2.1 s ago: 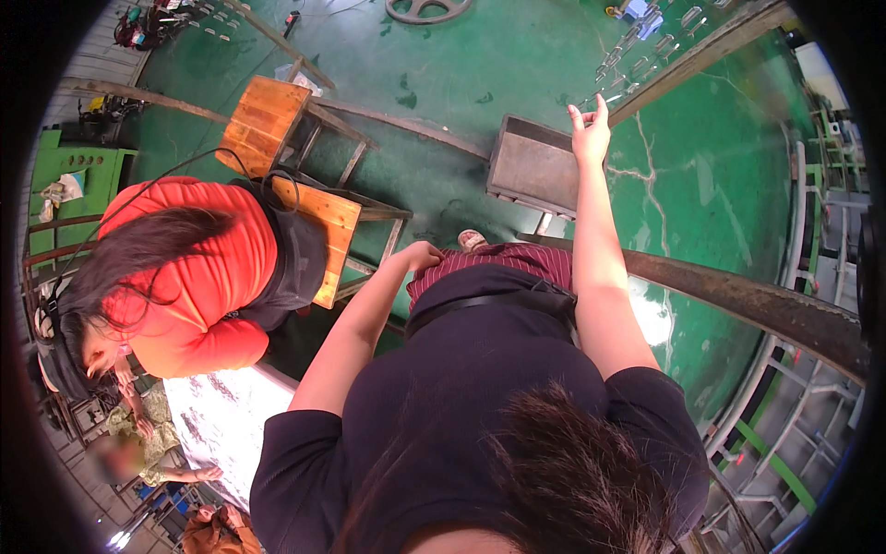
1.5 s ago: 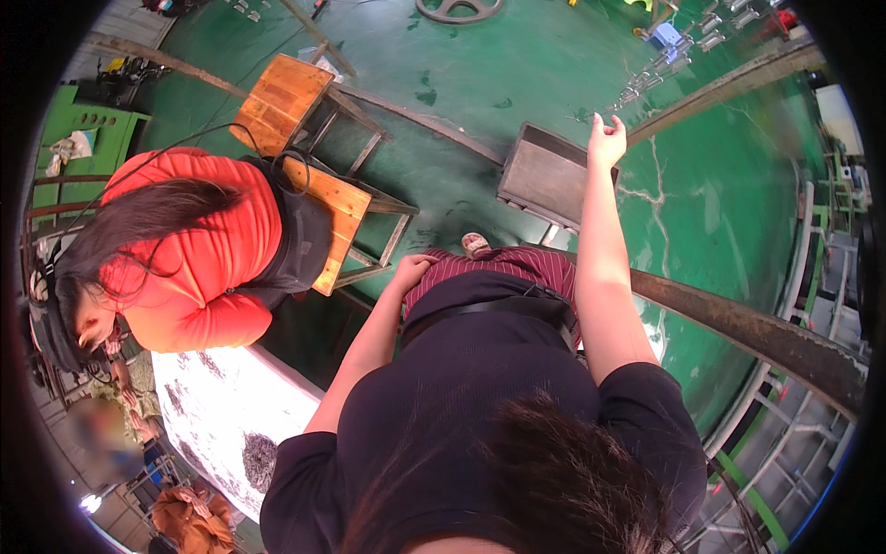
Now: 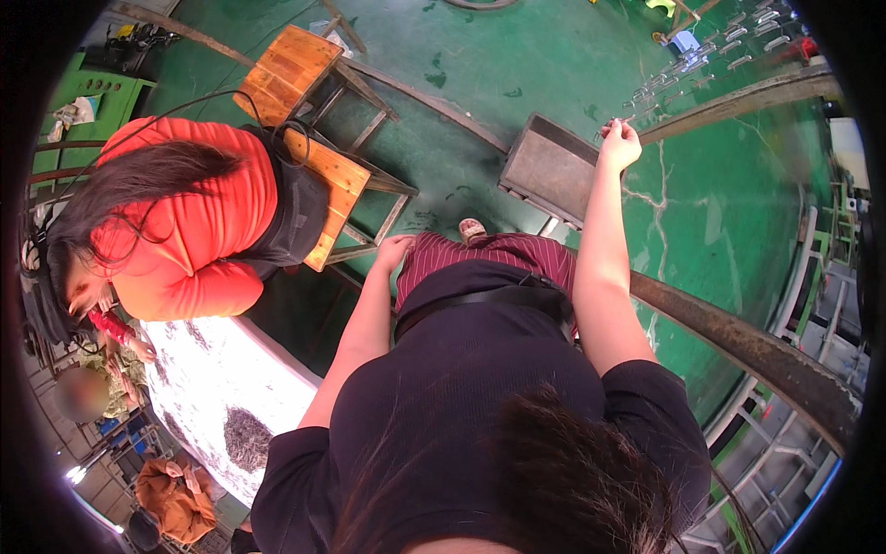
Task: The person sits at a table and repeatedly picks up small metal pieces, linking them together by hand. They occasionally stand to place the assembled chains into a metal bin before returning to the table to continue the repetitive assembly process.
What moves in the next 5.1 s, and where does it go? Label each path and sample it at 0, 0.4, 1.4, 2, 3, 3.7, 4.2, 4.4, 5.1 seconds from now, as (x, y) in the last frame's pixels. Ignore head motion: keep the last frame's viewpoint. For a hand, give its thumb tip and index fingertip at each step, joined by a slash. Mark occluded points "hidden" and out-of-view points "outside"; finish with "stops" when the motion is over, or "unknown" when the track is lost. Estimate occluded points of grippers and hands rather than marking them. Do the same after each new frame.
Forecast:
short chain of metal hooks and links: (606, 127) (611, 124) (602, 131) (610, 139) (617, 139) (560, 140) (448, 141) (396, 168) (319, 349)
left hand: (411, 240)/(416, 238) (402, 253)/(401, 249) (406, 262)/(408, 261) (397, 268)/(400, 269) (400, 260)/(404, 259) (409, 245)/(410, 247) (347, 302)/(335, 290) (327, 401)/(317, 406) (333, 421)/(322, 432)
right hand: (615, 120)/(614, 121) (615, 119)/(613, 121) (610, 129)/(612, 129) (618, 137)/(618, 134) (623, 139)/(624, 136) (569, 138)/(570, 135) (462, 131)/(460, 127) (396, 162)/(396, 160) (316, 337)/(312, 338)

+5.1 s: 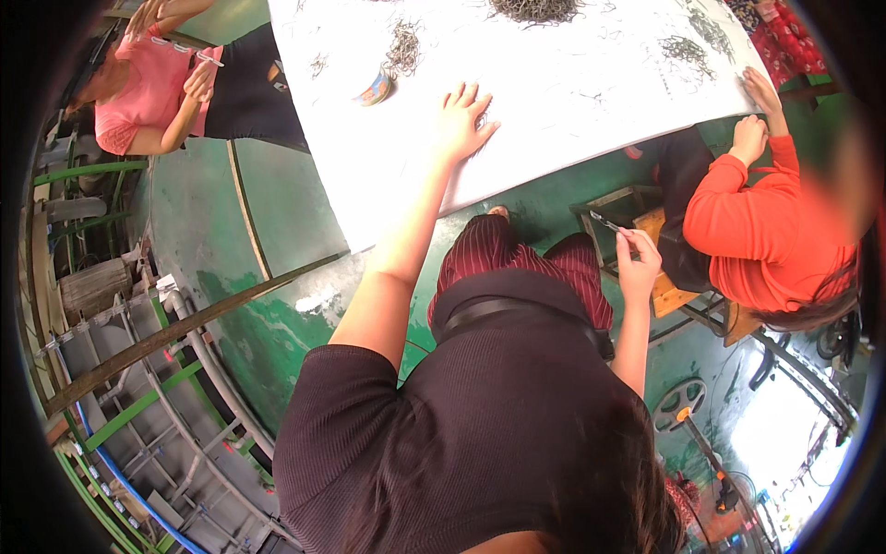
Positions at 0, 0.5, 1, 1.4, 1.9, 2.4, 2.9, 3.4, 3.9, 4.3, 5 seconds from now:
short chain of metal hooks and links: (606, 223) (586, 182) (568, 168) (560, 166) (545, 184) (522, 168) (532, 174) (531, 194) (530, 200) (535, 180) (522, 179)
small dark wire hook: hidden hidden hidden hidden hidden (578, 93) (537, 156) (544, 184) (540, 187) (547, 171) hidden
small silver metal link: hidden hidden hidden hidden hidden hidden hidden hidden (499, 112) (534, 150) hidden
left hand: (496, 126)/(487, 96) (471, 86)/(464, 79) (552, 122)/(548, 125) (558, 164)/(557, 163) (540, 190)/(537, 185) (521, 178)/(517, 175) (526, 184)/(522, 177) (504, 110)/(487, 105) (499, 115)/(494, 110) (534, 149)/(532, 137) (526, 189)/(525, 177)
right hand: (621, 239)/(623, 233) (602, 195)/(601, 191) (583, 175)/(582, 170) (562, 178)/(561, 173) (578, 90)/(581, 89) (569, 86)/(570, 91) (539, 159)/(542, 162) (549, 192)/(553, 191) (546, 195)/(549, 195) (547, 178)/(553, 178) (572, 109)/(568, 95)

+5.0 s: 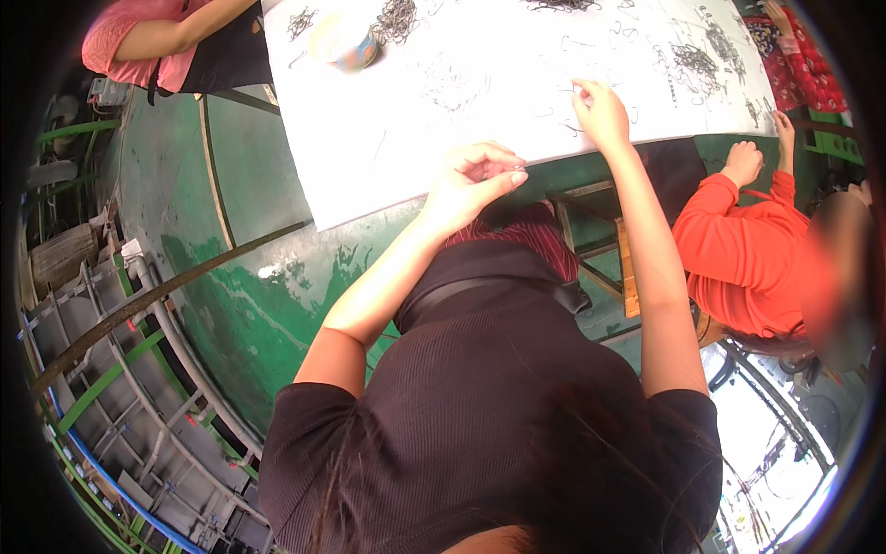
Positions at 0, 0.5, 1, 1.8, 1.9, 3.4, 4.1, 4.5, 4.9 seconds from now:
short chain of metal hooks and links: (519, 170) (497, 185) (501, 179) (495, 181) (484, 181) (486, 171) (491, 178) (478, 169) (492, 177)
left hand: (522, 182)/(523, 169) (512, 193)/(515, 181) (506, 185)/(509, 175) (502, 187)/(507, 175) (500, 185)/(503, 175) (484, 177)/(484, 164) (490, 182)/(489, 172) (481, 177)/(479, 163) (492, 184)/(492, 172)
right hand: (574, 99)/(572, 84) (545, 70)/(547, 63) (565, 88)/(570, 86) (544, 127)/(538, 112) (548, 132)/(539, 114) (566, 109)/(571, 114) (561, 83)/(567, 85) (559, 123)/(567, 114) (600, 111)/(608, 113)

